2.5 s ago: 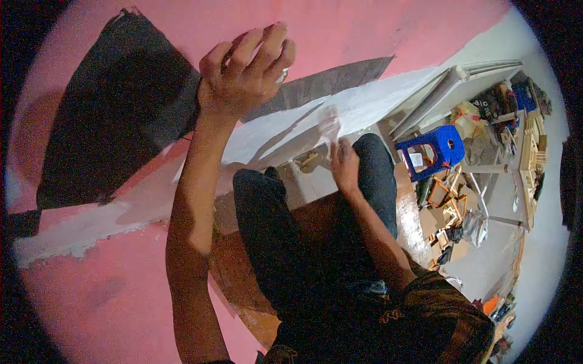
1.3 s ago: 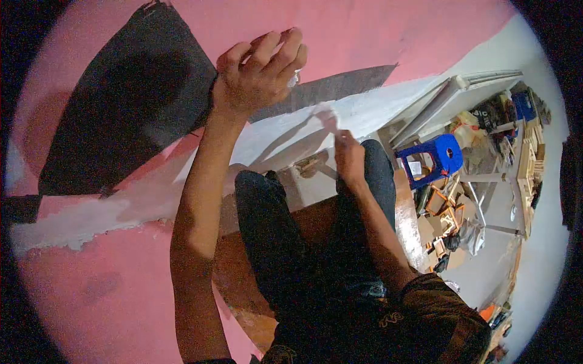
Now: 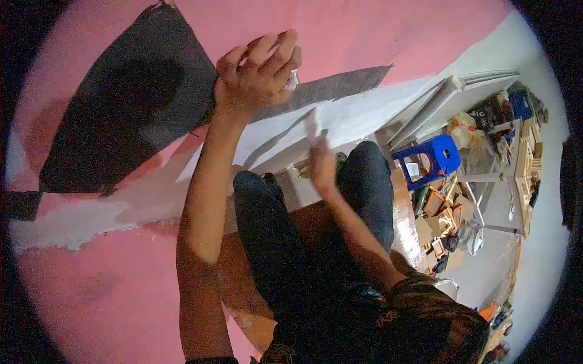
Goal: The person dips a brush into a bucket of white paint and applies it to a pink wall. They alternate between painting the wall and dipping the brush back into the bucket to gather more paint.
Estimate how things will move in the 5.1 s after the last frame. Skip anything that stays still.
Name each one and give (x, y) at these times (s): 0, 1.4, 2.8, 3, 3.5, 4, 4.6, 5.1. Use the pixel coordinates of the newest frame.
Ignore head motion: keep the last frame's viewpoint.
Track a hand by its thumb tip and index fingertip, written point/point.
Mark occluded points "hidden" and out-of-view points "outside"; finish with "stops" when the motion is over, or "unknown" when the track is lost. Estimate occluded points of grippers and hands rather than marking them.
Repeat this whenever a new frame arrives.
paintbrush coated in white paint: (314, 129) (345, 117) (328, 125) (297, 139) (373, 113) (336, 128) (262, 155) (352, 119)
right hand: (315, 147)/(318, 145) (353, 134)/(353, 133) (329, 142)/(332, 135) (316, 161)/(315, 147) (372, 128)/(374, 126) (345, 140)/(346, 138) (278, 174)/(279, 165) (354, 134)/(352, 137)

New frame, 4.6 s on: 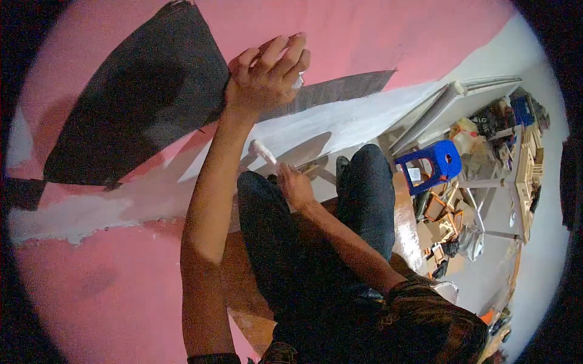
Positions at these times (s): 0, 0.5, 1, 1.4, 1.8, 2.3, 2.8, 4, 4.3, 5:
paintbrush coated in white paint: (267, 156) (356, 122) (276, 146) (360, 124) (248, 166) (350, 129) (249, 166) (336, 139) (330, 130) (369, 123)
right hand: (282, 174)/(283, 166) (358, 136)/(356, 140) (291, 168)/(292, 157) (355, 139)/(357, 137) (264, 186)/(265, 172) (348, 145)/(349, 147) (254, 185)/(257, 181) (332, 151)/(329, 157) (317, 148)/(318, 150) (370, 139)/(370, 141)

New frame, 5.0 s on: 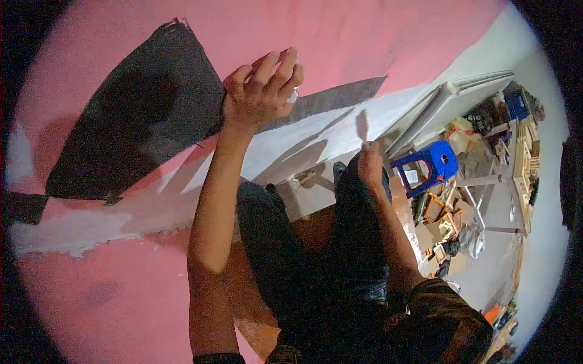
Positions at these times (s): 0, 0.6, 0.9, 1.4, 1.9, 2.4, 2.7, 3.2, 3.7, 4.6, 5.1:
paintbrush coated in white paint: (363, 130) (342, 164) (360, 158) (484, 82) hidden (467, 317) (438, 302) (425, 293) (424, 294) (441, 296) (467, 315)
left hand: (287, 83)/(294, 67) (291, 160)/(286, 148) (314, 201)/(307, 189) (311, 193)/(303, 185) (316, 183)/(311, 175) (375, 199)/(376, 191) (429, 266)/(436, 257) (434, 283)/(437, 273) (430, 284)/(433, 276) (432, 292)/(428, 279) (434, 266)/(434, 258)
right hand: (365, 145)/(365, 148) (347, 178)/(341, 184) (361, 176)/(356, 183) (470, 99)/(467, 95) unknown

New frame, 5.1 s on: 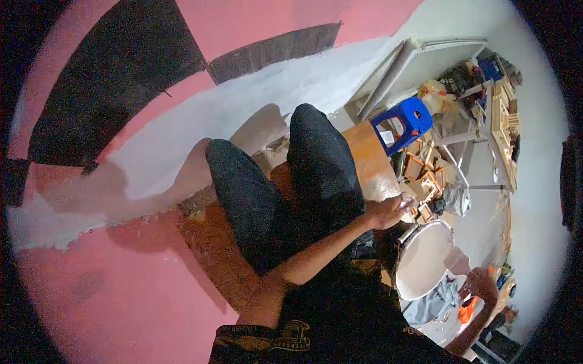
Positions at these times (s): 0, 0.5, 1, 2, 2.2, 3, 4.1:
paintbrush coated in white paint: (461, 266) (446, 272) (492, 175) (447, 136) (444, 120) (290, 84) (214, 111)
left hand: (413, 207)/(411, 200) (406, 197)/(405, 193) (319, 103)/(298, 91) (305, 75)/(271, 64) (303, 75)/(273, 59) (203, 143)/(195, 135) outside
right hand: (468, 282)/(471, 281) (453, 284)/(454, 284) (498, 196)/(498, 204) (460, 150)/(452, 153) (454, 136)/(448, 136) (307, 100)/(302, 97) (224, 118)/(226, 127)

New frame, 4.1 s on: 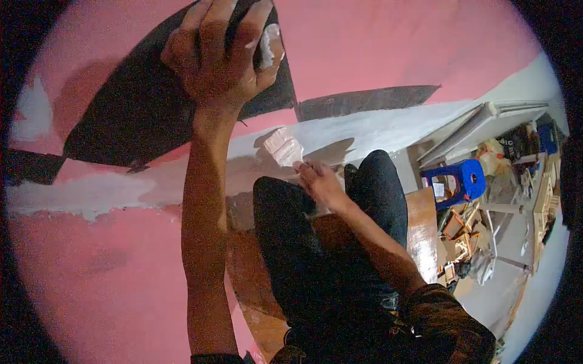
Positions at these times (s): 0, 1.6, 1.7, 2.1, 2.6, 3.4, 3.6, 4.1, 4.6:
paintbrush coated in white paint: (289, 153) (314, 139) (337, 132) (342, 142) (368, 126) (362, 127) (406, 124) (289, 152) (415, 125)
right hand: (298, 166)/(298, 173) (330, 151)/(323, 156) (353, 143)/(344, 149) (352, 158)/(345, 163) (378, 139)/(370, 145) (377, 138)/(371, 141) (406, 142)/(402, 141) (309, 163)/(309, 167) (414, 138)/(407, 139)

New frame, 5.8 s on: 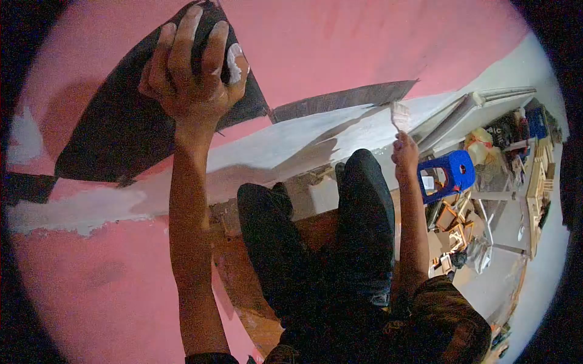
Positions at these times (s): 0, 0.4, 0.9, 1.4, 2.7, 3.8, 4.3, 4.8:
paintbrush coated in white paint: (401, 120) (316, 151) (387, 119) (366, 126) (334, 137) (221, 174) (404, 121) (262, 158)
left hand: (235, 44)/(227, 21) (229, 46)/(226, 25) (230, 44)/(227, 24) (232, 43)/(228, 21) (236, 44)/(231, 23) (148, 138)/(129, 122) (191, 116)/(177, 96) (243, 71)/(244, 45)
right hand: (398, 134)/(392, 134) (329, 161)/(327, 167) (395, 131)/(391, 135) (365, 141)/(362, 141) (341, 151)/(339, 155) (242, 193)/(238, 184) (397, 138)/(396, 138) (277, 183)/(276, 174)

